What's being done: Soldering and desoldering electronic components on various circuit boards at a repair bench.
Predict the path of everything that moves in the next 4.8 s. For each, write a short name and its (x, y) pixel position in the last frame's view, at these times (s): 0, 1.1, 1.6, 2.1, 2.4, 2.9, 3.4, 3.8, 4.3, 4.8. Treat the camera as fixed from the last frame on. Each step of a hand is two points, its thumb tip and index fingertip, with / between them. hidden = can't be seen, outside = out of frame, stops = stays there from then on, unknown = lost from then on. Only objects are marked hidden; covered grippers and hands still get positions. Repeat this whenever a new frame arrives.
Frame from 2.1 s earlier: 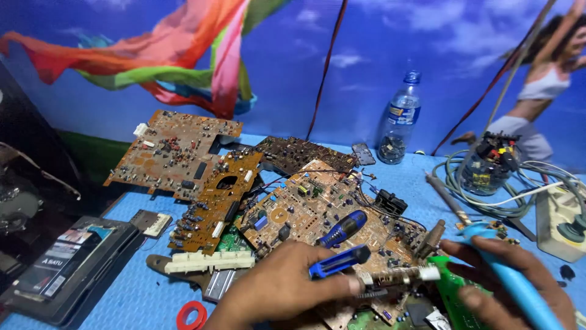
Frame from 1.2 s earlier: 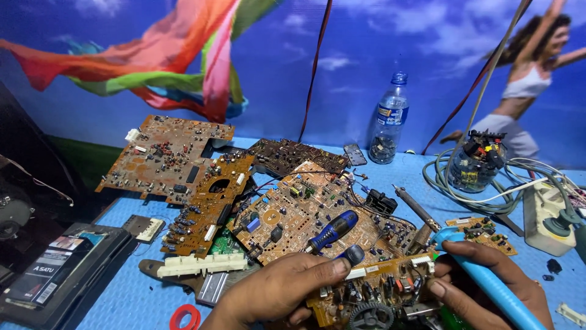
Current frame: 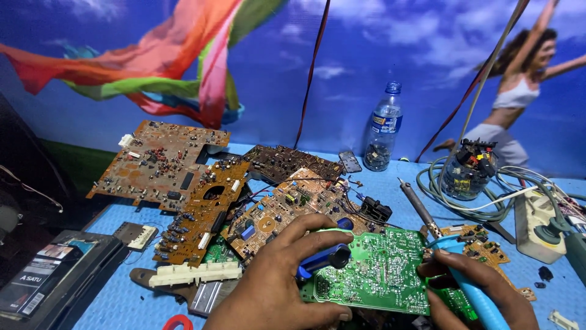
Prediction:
light blue soldering iron: (455, 261) (471, 276) (474, 248) (469, 254) (446, 266) (453, 261) (450, 281) (441, 285) (457, 286) (461, 290)
blue desoldering pump: (316, 262) (299, 262) (300, 251) (327, 265) (310, 253) (310, 254) (302, 258) (303, 258) (304, 263) (303, 264)
rectangular green-backed circuit board: (371, 270) (332, 296) (365, 237) (395, 263) (378, 294) (363, 285) (353, 282) (353, 283) (359, 289) (361, 294)
left hand: (346, 314)/(352, 240) (312, 282)/(302, 254) (336, 265)/(330, 254) (356, 273)/(350, 279) (353, 269)/(344, 236) (329, 272)/(322, 265) (320, 282)/(311, 250) (319, 283)/(314, 247) (322, 289)/(321, 271) (322, 291)/(317, 279)
right hand: (424, 300)/(433, 255) (484, 262)/(454, 248) (446, 287)/(464, 246) (440, 282)/(460, 250) (420, 292)/(432, 263) (434, 278)/(433, 258) (450, 273)/(437, 265) (437, 273)/(422, 274) (467, 273)/(450, 274) (469, 275)/(453, 278)

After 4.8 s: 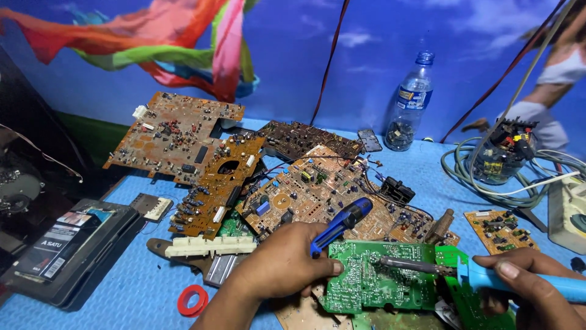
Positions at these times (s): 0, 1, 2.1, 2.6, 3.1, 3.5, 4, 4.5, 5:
light blue soldering iron: (487, 278) (494, 264) (475, 291) (474, 293) (474, 294) (476, 293) (473, 297) (475, 295) (471, 300)
blue desoldering pump: (320, 243) (324, 244) (332, 255) (332, 255) (334, 255) (334, 255) (334, 255) (333, 256) (324, 236)
rectangular green-backed circuit board: (381, 276) (379, 287) (386, 303) stops
left hand: (340, 271)/(334, 259) (345, 270)/(336, 259) (341, 286)/(336, 263) (341, 285)/(336, 259) (341, 285)/(337, 260) (341, 286)/(339, 260) (343, 286)/(338, 261) (342, 286)/(336, 261) (344, 255)/(338, 243)
right hand: (498, 263)/(478, 265) (509, 252)/(488, 244) (482, 255)/(463, 275) (481, 260)/(463, 272) (480, 263)/(460, 273) (482, 256)/(466, 275) (477, 269)/(460, 275) (481, 267)/(462, 273) (475, 272)/(458, 279)

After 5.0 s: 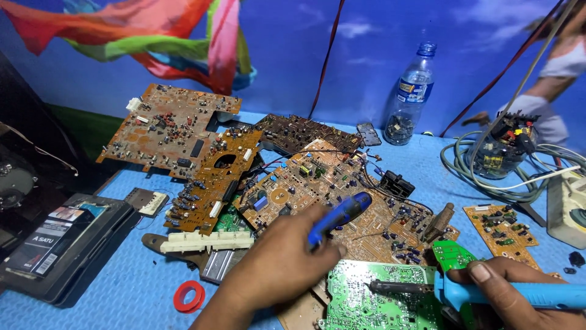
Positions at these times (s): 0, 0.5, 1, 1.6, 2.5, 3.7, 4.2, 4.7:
light blue soldering iron: (467, 292) (467, 293) (466, 292) (467, 291) (467, 292) (484, 287) (481, 288) (476, 290)
blue desoldering pump: (320, 229) (308, 199) (289, 211) (311, 213) (327, 225) (303, 208) (337, 251) (337, 251)
left hand: (341, 249)/(335, 237) (321, 197)/(329, 164) (283, 181)/(310, 211) (329, 207)/(329, 199) (345, 223)/(345, 214) (336, 209)/(334, 196) (348, 283)/(336, 260) (343, 281)/(334, 263)
right hand: (471, 265)/(454, 272) (472, 267)/(457, 272) (472, 267)/(455, 269) (472, 267)/(456, 271) (473, 265)/(456, 270) (501, 254)/(482, 271) (496, 256)/(477, 267) (489, 254)/(469, 272)

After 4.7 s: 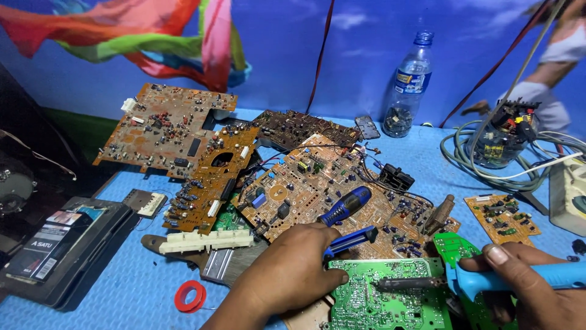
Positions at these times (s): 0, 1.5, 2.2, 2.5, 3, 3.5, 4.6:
blue desoldering pump: (336, 246) (291, 195) (274, 205) (295, 197) (335, 220) (351, 232) (303, 197)
left hand: (343, 276)/(333, 258) (295, 188)/(307, 178) (269, 184)/(287, 210) (311, 195)/(320, 184) (355, 224)/(361, 218) (376, 241)/(378, 235) (305, 194)/(327, 202)
right hand: (490, 244)/(471, 263) (476, 259)/(461, 269) (473, 260)/(460, 269) (474, 259)/(458, 269) (474, 259)/(457, 267) (474, 259)/(459, 276) (496, 248)/(479, 262)

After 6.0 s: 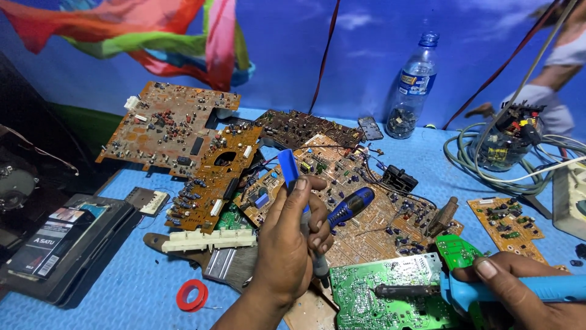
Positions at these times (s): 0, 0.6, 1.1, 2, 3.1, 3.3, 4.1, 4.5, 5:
blue desoldering pump: (301, 206) (307, 208) (316, 208) (325, 213) (336, 223) (337, 226) (343, 232) (340, 236) (351, 251)
left hand: (302, 182)/(321, 187) (319, 198)/(320, 180) (330, 201)/(335, 186) (342, 208)/(346, 197) (356, 222)/(357, 208) (358, 226)/(359, 211) (365, 234)/(367, 219) (361, 235)/(361, 218) (378, 256)/(375, 242)
right hand: (478, 260)/(457, 274) (476, 266)/(458, 281) (475, 266)/(456, 278) (475, 265)/(456, 278) (477, 265)/(459, 277) (478, 266)/(461, 275) (475, 267)/(458, 281) (475, 271)/(459, 281) (470, 270)/(460, 282)

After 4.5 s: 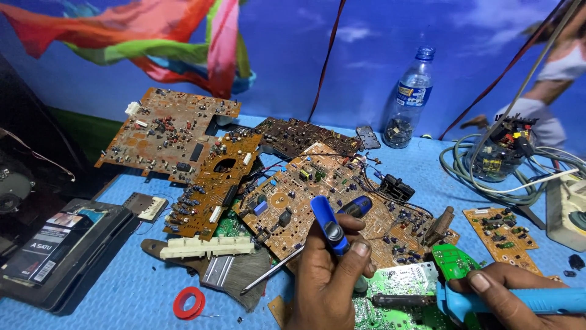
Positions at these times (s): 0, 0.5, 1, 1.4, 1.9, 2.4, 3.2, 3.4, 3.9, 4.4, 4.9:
light blue soldering iron: (469, 303) (469, 309) (468, 304) (485, 295) (479, 296) (473, 298) stops
blue desoldering pump: (339, 244) (350, 259) (341, 249) (294, 218) (293, 215) (343, 244) (349, 254) stops
left hand: (360, 243)/(359, 226) (377, 264)/(373, 250) (365, 256)/(371, 242) (265, 188)/(307, 228) (285, 194)/(307, 192) (353, 263)/(362, 249) (347, 280)/(344, 262) stops
right hand: (472, 280)/(456, 290) (466, 279)/(456, 291) (470, 275)/(453, 288) (499, 259)/(481, 276) (490, 259)/(471, 272) (483, 260)/(464, 280) (476, 268)/(461, 276) (475, 269)/(459, 278) (471, 276)/(459, 280) (476, 274)/(461, 276) (477, 273)/(465, 278)

